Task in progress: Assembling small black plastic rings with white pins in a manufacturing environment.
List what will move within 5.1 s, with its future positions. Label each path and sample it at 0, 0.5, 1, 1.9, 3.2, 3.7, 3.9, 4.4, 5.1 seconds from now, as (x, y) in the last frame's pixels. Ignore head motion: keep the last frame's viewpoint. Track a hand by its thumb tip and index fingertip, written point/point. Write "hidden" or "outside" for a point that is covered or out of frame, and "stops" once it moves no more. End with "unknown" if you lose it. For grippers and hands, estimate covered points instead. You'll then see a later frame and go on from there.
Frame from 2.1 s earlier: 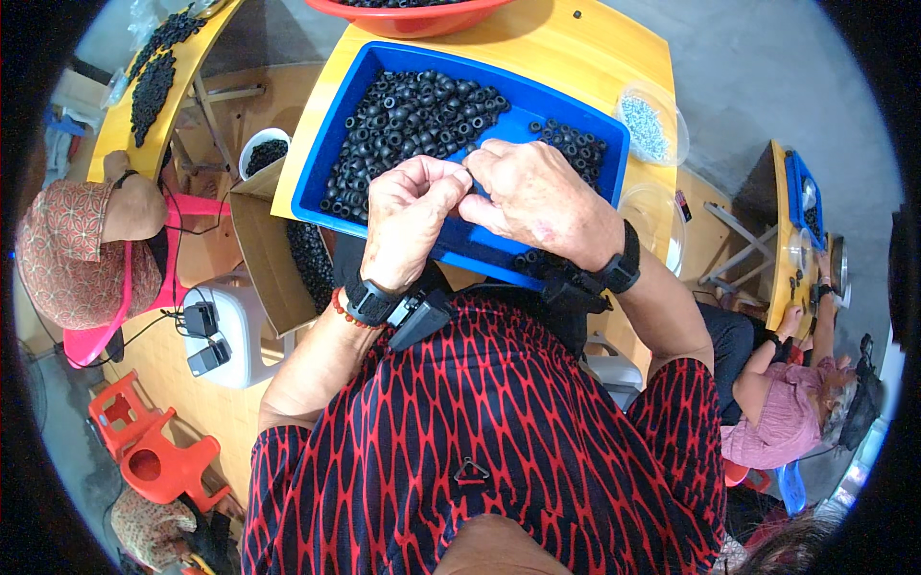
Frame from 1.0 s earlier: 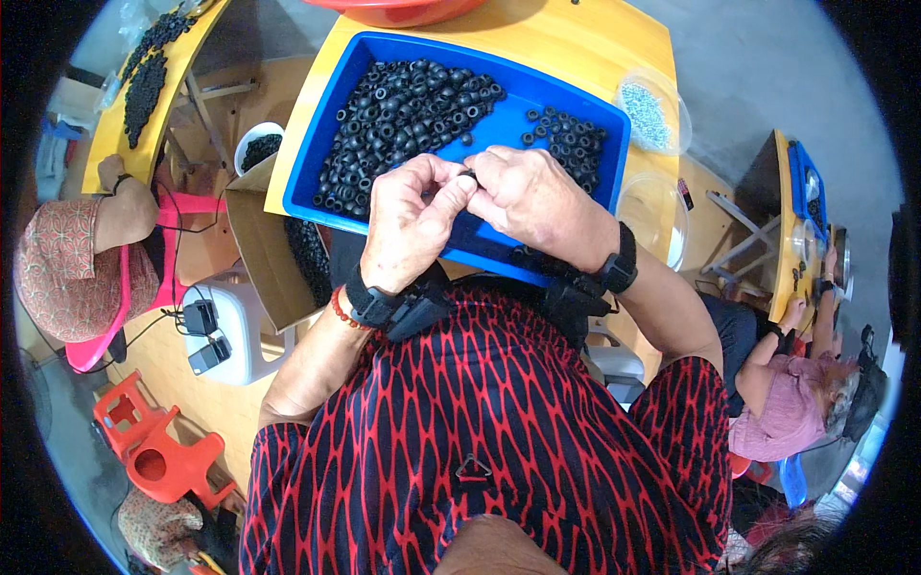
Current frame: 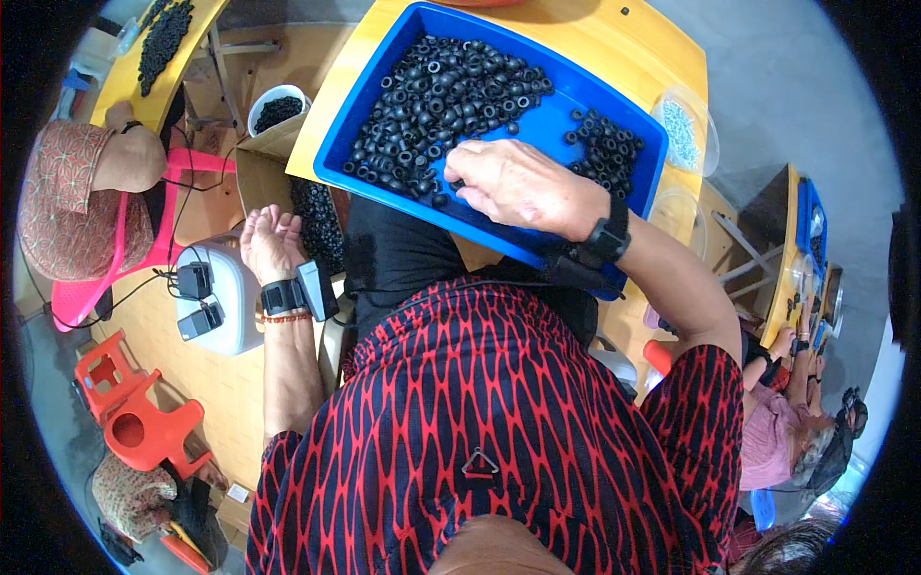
black plastic ring: (455, 184) (465, 186) (527, 165) (499, 166) (498, 158) (502, 160) (514, 161) (500, 175) (486, 176)
small pale pin: hidden hidden hidden hidden hidden (665, 206) (646, 194) (539, 169) (496, 172)
left hand: (263, 209)/(260, 208) (470, 197)/(461, 175) (529, 168)/(521, 157) (501, 167)/(496, 159) (500, 160)/(492, 151) (504, 162)/(498, 148) (515, 167)/(513, 150) (490, 177)/(495, 155) (478, 181)/(481, 162)
right hand: (470, 192)/(461, 181) (490, 205)/(487, 188) (712, 231)/(730, 215) (697, 229)/(700, 211) (658, 216)/(655, 208) (670, 216)/(665, 202) (655, 204)/(648, 190) (551, 173)/(546, 159) (510, 173)/(500, 159)

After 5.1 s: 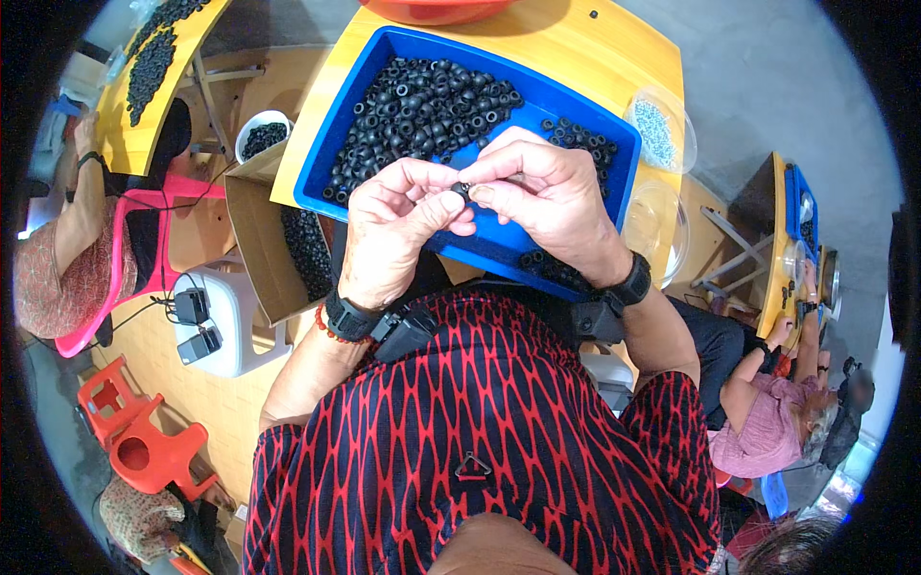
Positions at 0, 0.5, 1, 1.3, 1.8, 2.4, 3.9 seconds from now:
black plastic ring: (459, 193) (461, 190) (423, 176) (321, 138) (336, 136) (343, 136) (464, 178)
small black plastic insert: hidden hidden hidden hidden hidden (446, 191) (471, 173)
left hand: (452, 198)/(455, 179) (450, 194)/(457, 175) (414, 179)/(420, 159) (310, 146)/(310, 130) (326, 144)/(323, 129) (333, 145)/(330, 131) (458, 177)/(459, 162)
right hand: (481, 188)/(470, 176) (491, 192)/(476, 174) (456, 200)/(437, 170) (458, 167)/(454, 160) (431, 203)/(427, 196) (456, 197)/(450, 184) (491, 166)/(473, 162)

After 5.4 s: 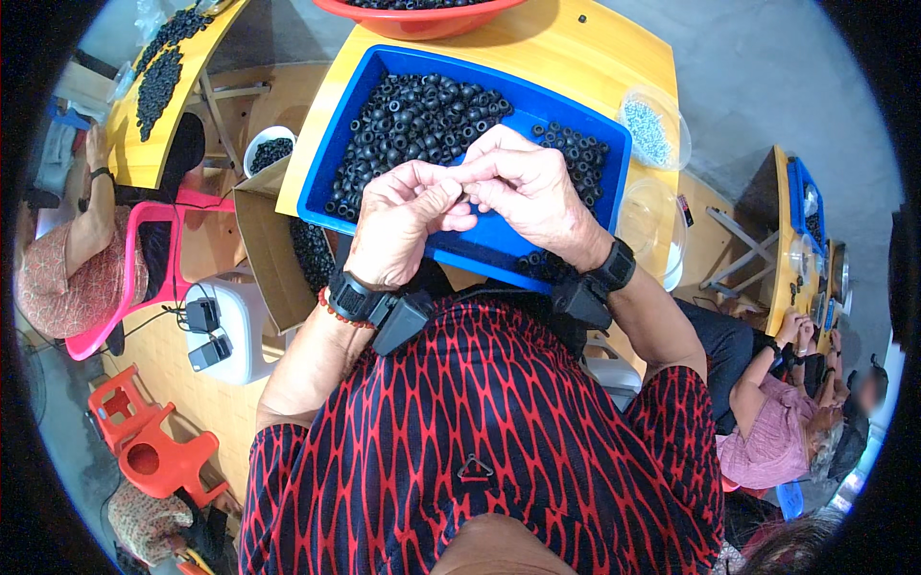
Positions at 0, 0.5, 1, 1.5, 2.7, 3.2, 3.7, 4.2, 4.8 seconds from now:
black plastic ring: (460, 184) (462, 180) (467, 181) (466, 184) (466, 190) (242, 192) hidden hidden hidden
black plastic ring: hidden hidden hidden hidden hidden hidden (449, 182) (429, 232) (483, 188)
left hand: (451, 182)/(456, 181) (453, 181)/(458, 183) (457, 184)/(462, 181) (463, 192)/(460, 191) (468, 196)/(463, 198) (243, 201)/(239, 196) (273, 251)/(267, 254) (410, 239)/(407, 216) (484, 190)/(477, 181)
right hand: (470, 188)/(458, 176) (466, 212)/(472, 178) (467, 203)/(490, 186) (473, 202)/(489, 189) (472, 210)/(485, 201) (488, 172)/(488, 164) (458, 187)/(453, 172) (449, 247)/(455, 234) (654, 218)/(655, 213)

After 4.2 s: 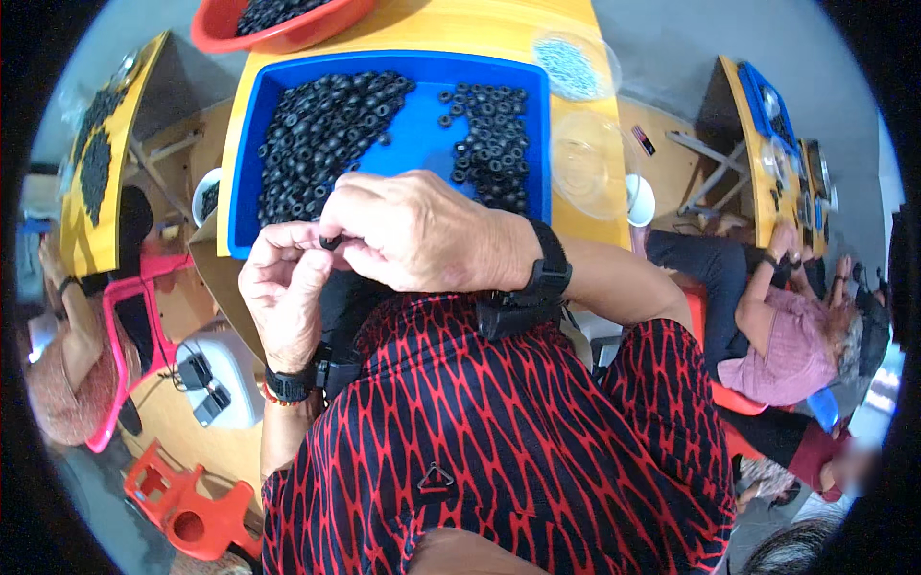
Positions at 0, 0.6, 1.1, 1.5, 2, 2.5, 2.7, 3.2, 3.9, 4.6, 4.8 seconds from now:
black plastic ring: (330, 240) (382, 177) (378, 175) (382, 174) (395, 187) (374, 188) (377, 189) (371, 182) (381, 189) (360, 189) (236, 182)
small pale pin: hidden hidden hidden (534, 152) (408, 177) (389, 176) (385, 178) (395, 172) (380, 184) hidden hidden
left hand: (316, 252)/(310, 231) (382, 180)/(374, 173) (375, 177)/(368, 170) (380, 178)/(373, 167) (390, 194)/(391, 179) (365, 192)/(369, 179) (366, 193)/(372, 180) (359, 190)/(365, 174) (373, 196)/(375, 179) (354, 195)/(354, 176) (235, 191)/(232, 179)
right hand: (348, 250)/(351, 236) (589, 156)/(589, 150) (566, 178)/(559, 174) (544, 157)/(532, 142) (429, 184)/(410, 167) (409, 174)/(384, 156) (402, 178)/(394, 166) (410, 172)/(409, 161) (405, 180)/(389, 177) (389, 188)/(361, 180) (383, 155)/(368, 137)

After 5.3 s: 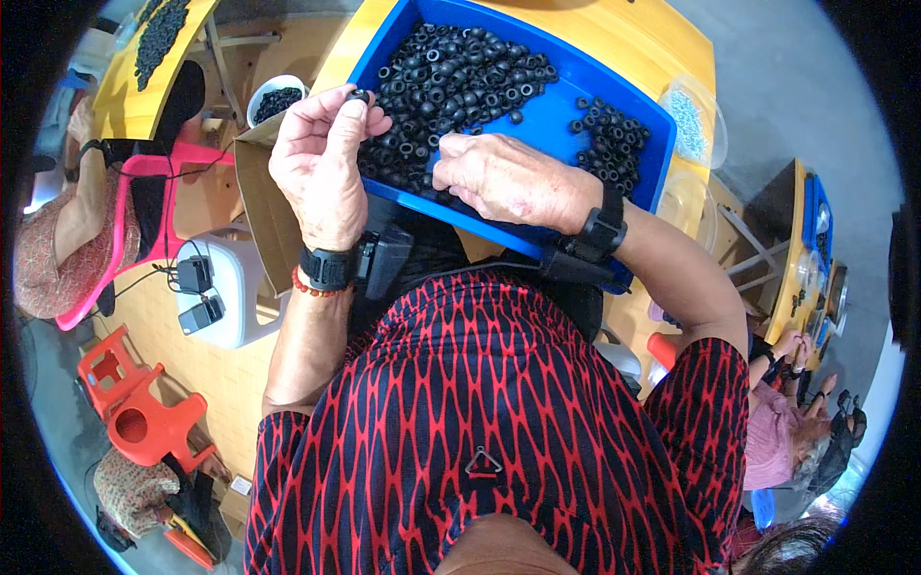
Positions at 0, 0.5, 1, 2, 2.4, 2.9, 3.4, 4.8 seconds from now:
black plastic ring: (358, 98) (427, 117) (516, 156) (521, 160) (521, 160) (525, 163) (527, 163) (525, 156)
small black plastic insert: hidden (520, 145) (553, 143) (532, 153) (530, 152) (532, 159) (534, 160) hidden
left hand: (354, 103)/(348, 88) (416, 120)/(422, 100) (514, 160)/(513, 141) (521, 161)/(518, 149) (523, 162)/(519, 150) (524, 166)/(520, 159) (522, 170)/(520, 161) (521, 155)/(521, 151)
right hand: (459, 187)/(446, 184) (530, 153)/(514, 140) (566, 146)/(552, 133) (551, 156)/(536, 147) (547, 152)/(533, 150) (549, 162)/(538, 155) (550, 174)/(551, 169) (542, 165)/(530, 148)

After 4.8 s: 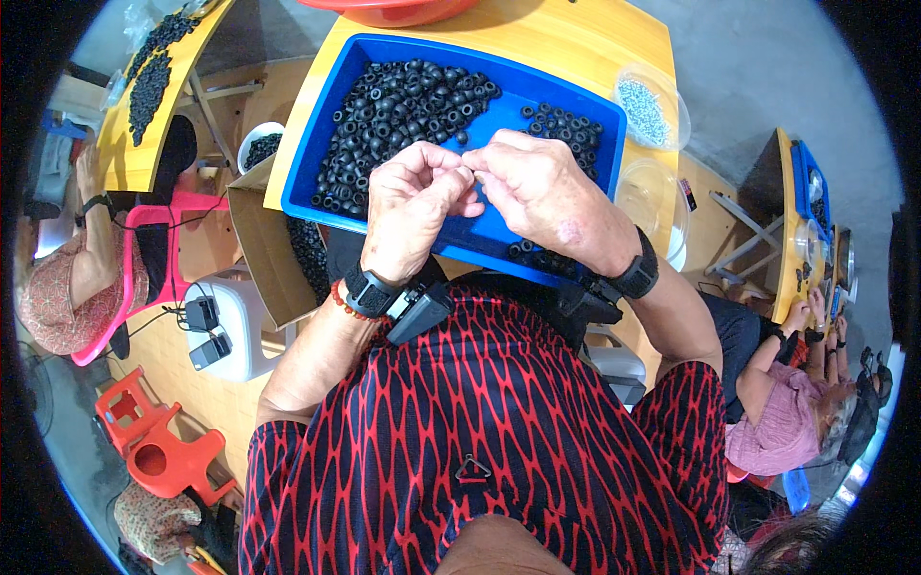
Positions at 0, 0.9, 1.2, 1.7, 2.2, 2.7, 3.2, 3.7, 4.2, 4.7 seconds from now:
black plastic ring: (469, 171) (477, 168) (472, 169) (340, 152) hidden hidden hidden hidden hidden hidden
black plastic ring: hidden hidden hidden hidden (413, 217) (459, 194) (486, 198) (467, 171) stops
left hand: (466, 171)/(467, 167) (469, 171)/(475, 177) (472, 176)/(470, 179) (339, 162)/(346, 160) (261, 240)/(267, 242) (293, 196)/(290, 180) (473, 197)/(475, 185) (463, 173)/(468, 155) (467, 168)/(465, 155) (461, 158)/(469, 152)
right hand: (485, 178)/(471, 163) (478, 188)/(501, 174) (477, 193)/(489, 175) (471, 174)/(473, 155) (424, 215)/(406, 209) (470, 202)/(453, 191) (499, 209)/(499, 189) (664, 209)/(661, 207) (646, 222)/(646, 216) (658, 203)/(653, 194)

